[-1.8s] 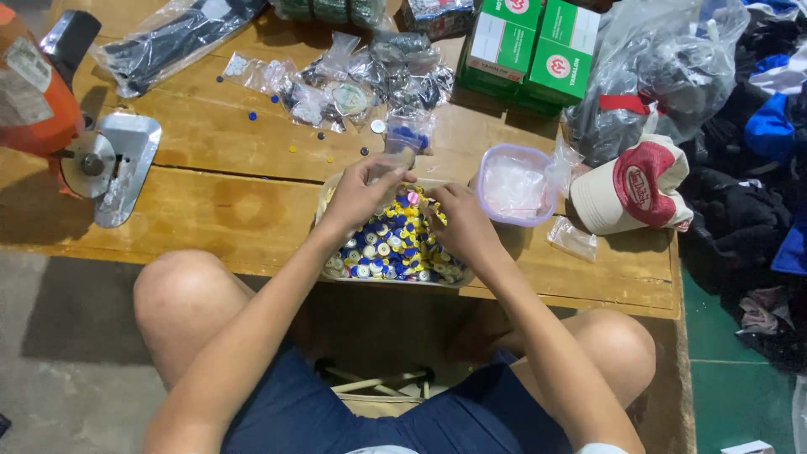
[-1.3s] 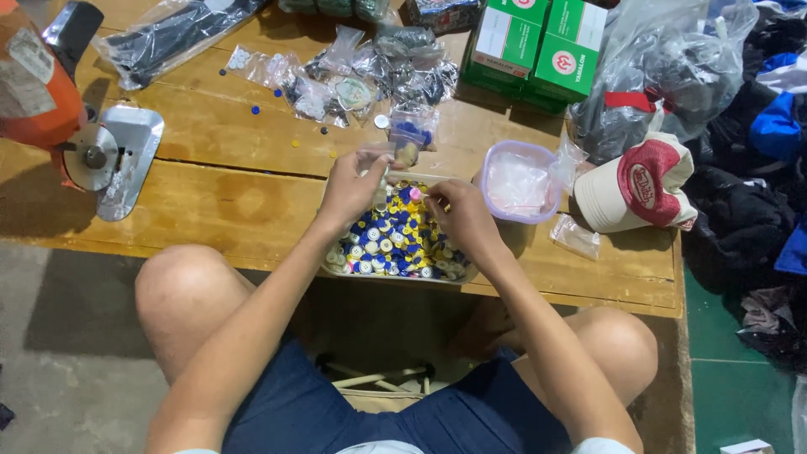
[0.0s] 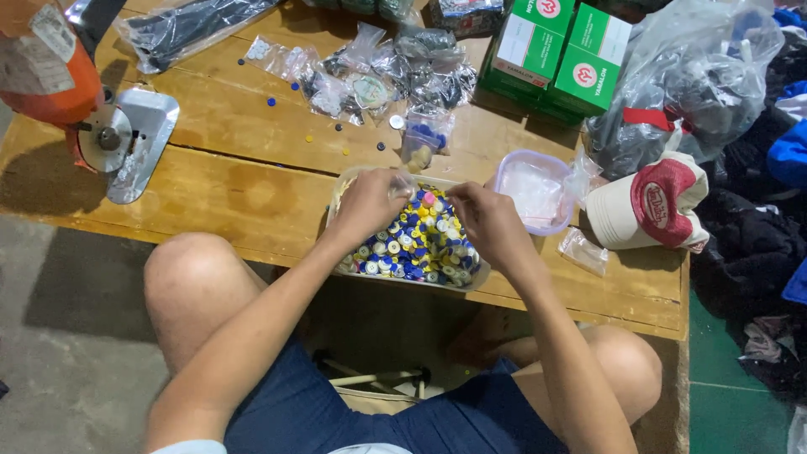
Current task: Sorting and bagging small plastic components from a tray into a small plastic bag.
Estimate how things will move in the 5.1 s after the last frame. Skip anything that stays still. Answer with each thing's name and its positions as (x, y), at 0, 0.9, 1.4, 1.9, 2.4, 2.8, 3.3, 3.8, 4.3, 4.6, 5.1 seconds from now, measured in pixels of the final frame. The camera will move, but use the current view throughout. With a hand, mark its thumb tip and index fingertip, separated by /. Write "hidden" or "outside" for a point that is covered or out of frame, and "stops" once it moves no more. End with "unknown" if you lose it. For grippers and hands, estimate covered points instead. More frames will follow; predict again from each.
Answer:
small clear bag of white buttons: (402, 187) (393, 181) (395, 194) (399, 195) (405, 196) (409, 199) (413, 192) (416, 191) (420, 196) (422, 202) (419, 191)
left hand: (410, 198)/(409, 192) (405, 191)/(401, 184) (398, 213)/(398, 194) (401, 209)/(399, 198) (412, 210)/(411, 197) (411, 210)/(410, 200) (431, 213)/(430, 199) (439, 213)/(433, 193) (441, 218)/(444, 202) (437, 220)/(444, 206) (444, 203)/(440, 197)

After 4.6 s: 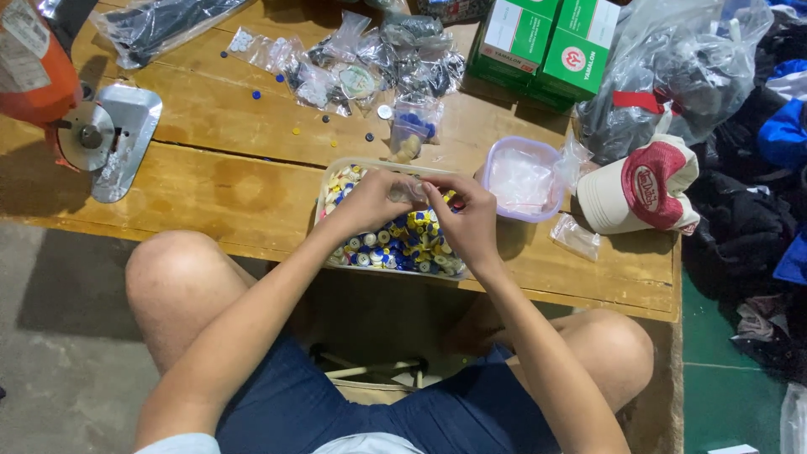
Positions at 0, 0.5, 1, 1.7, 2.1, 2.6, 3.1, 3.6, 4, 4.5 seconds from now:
small clear bag of white buttons: (407, 192) (403, 180) (408, 182) (408, 193) (398, 175) (383, 186) (385, 190) (381, 178) (380, 191) (395, 180)
left hand: (423, 210)/(430, 195) (429, 192)/(425, 186) (429, 189)/(428, 185) (427, 201)/(443, 181) (416, 181)/(421, 177) (393, 207)/(385, 182) (385, 214)/(386, 188) (395, 194)/(393, 180) (382, 208)/(383, 194) (418, 189)/(417, 181)
right hand: (425, 184)/(424, 174) (438, 180)/(432, 161) (440, 177)/(441, 167) (419, 196)/(428, 189) (442, 180)/(438, 173) (432, 219)/(434, 208) (434, 213)/(430, 197) (436, 211)/(432, 202) (428, 219)/(423, 210) (414, 197)/(419, 183)

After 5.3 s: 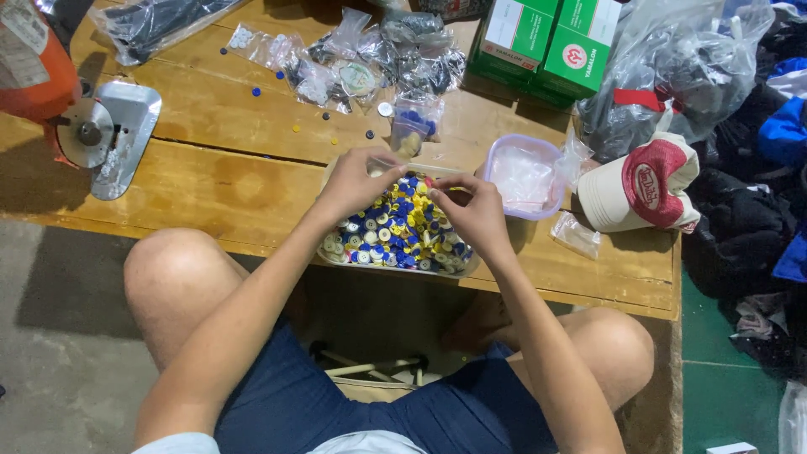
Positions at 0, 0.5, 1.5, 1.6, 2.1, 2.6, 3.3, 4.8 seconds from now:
small clear bag of white buttons: (383, 169) (380, 168) (368, 185) (371, 180) (385, 174) (398, 178) (414, 196) (373, 169)
few white buttons: hidden (439, 185) hidden hidden (432, 204) (431, 204) hidden hidden
left hand: (407, 171)/(408, 165) (403, 166)/(403, 160) (366, 197)/(373, 186) (377, 195)/(382, 183) (412, 184)/(413, 171) (422, 191)/(424, 169) (432, 214)/(417, 201) (400, 137)/(393, 168)
right hand: (432, 193)/(433, 181) (443, 180)/(436, 172) (432, 182)/(427, 181) (434, 182)/(428, 186) (423, 182)/(415, 188) (436, 177)/(422, 184) (442, 169)/(431, 151) (431, 248)/(429, 230)

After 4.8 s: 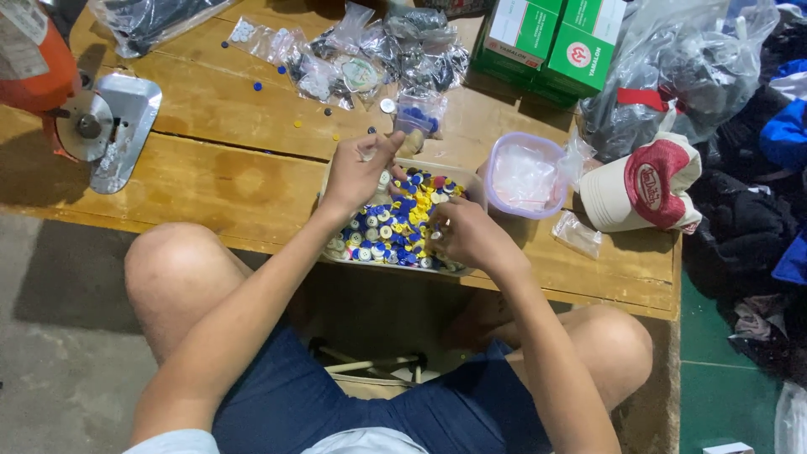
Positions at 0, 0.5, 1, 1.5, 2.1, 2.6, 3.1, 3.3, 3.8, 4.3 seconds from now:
small clear bag of white buttons: (376, 164) (388, 171) (391, 168) (400, 170) (427, 179) (422, 185) (405, 173) (401, 168) (394, 174) (396, 174)
left hand: (404, 133)/(396, 163) (404, 150)/(403, 147) (403, 143)/(407, 149) (418, 168)/(420, 161) (426, 174)/(436, 163) (434, 189)/(440, 167) (404, 144)/(427, 148) (402, 140)/(419, 144) (404, 159)/(415, 150) (408, 162)/(416, 155)
right hand: (432, 244)/(431, 226) (443, 215)/(443, 203) (444, 241)/(439, 220) (433, 223)/(430, 214) (457, 170)/(452, 162) (445, 181)/(446, 166) (448, 201)/(447, 186) (443, 204)/(445, 195) (446, 202)/(438, 196) (440, 218)/(439, 207)

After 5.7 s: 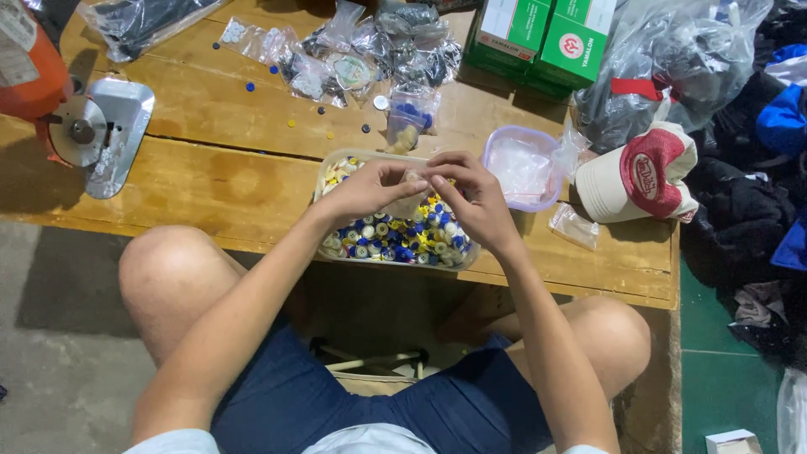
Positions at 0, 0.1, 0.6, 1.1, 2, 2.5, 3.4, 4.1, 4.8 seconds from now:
small clear bag of white buttons: (412, 188) (413, 188) (450, 117) (400, 132) (407, 139) stops
small clear zip bag: hidden hidden hidden hidden (520, 167) (448, 176) (411, 149) (415, 176) (404, 188)
left hand: (431, 185)/(438, 173) (430, 184)/(441, 174) (405, 154)/(402, 142) (410, 193)/(403, 190) (411, 197)/(407, 186) (444, 196)/(438, 160) (409, 158)/(413, 139) (420, 163)/(430, 171) (425, 166)/(433, 161)
right hand: (431, 177)/(421, 173) (430, 181)/(425, 169) (469, 122)/(469, 114) (416, 124)/(424, 114) (520, 152)/(517, 152) (470, 157)/(463, 157) (442, 168)/(447, 159) (436, 179)/(437, 171) (432, 182)/(430, 175)

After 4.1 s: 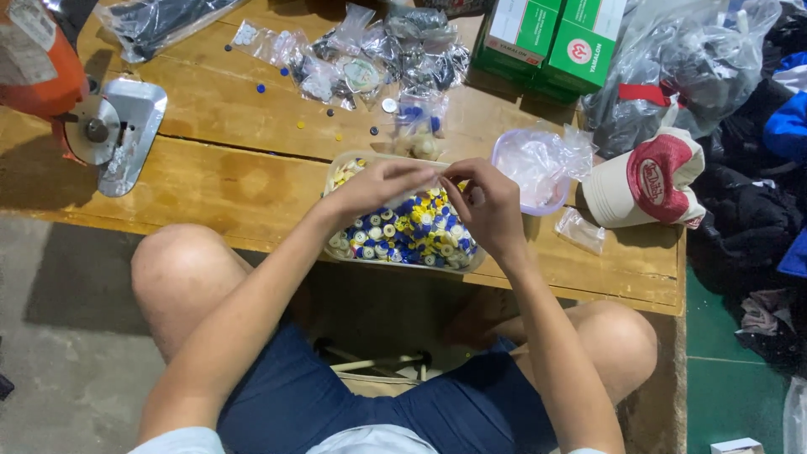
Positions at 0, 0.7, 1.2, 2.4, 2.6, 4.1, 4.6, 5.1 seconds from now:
small clear zip bag: (422, 178) (412, 189) (414, 186) (428, 160) (419, 183) (414, 204) (412, 188) (410, 178)
left hand: (429, 165)/(438, 173) (434, 168)/(440, 163) (431, 161)/(441, 162) (408, 132)/(411, 145) (417, 137)/(418, 144) (427, 225)/(426, 193) (429, 207)/(427, 179) (428, 196)/(428, 157)
right hand: (444, 180)/(444, 173) (439, 184)/(438, 176) (434, 190)/(439, 183) (468, 163)/(461, 151) (453, 181)/(446, 165) (439, 231)/(435, 217) (444, 196)/(440, 191) (451, 184)/(450, 174)

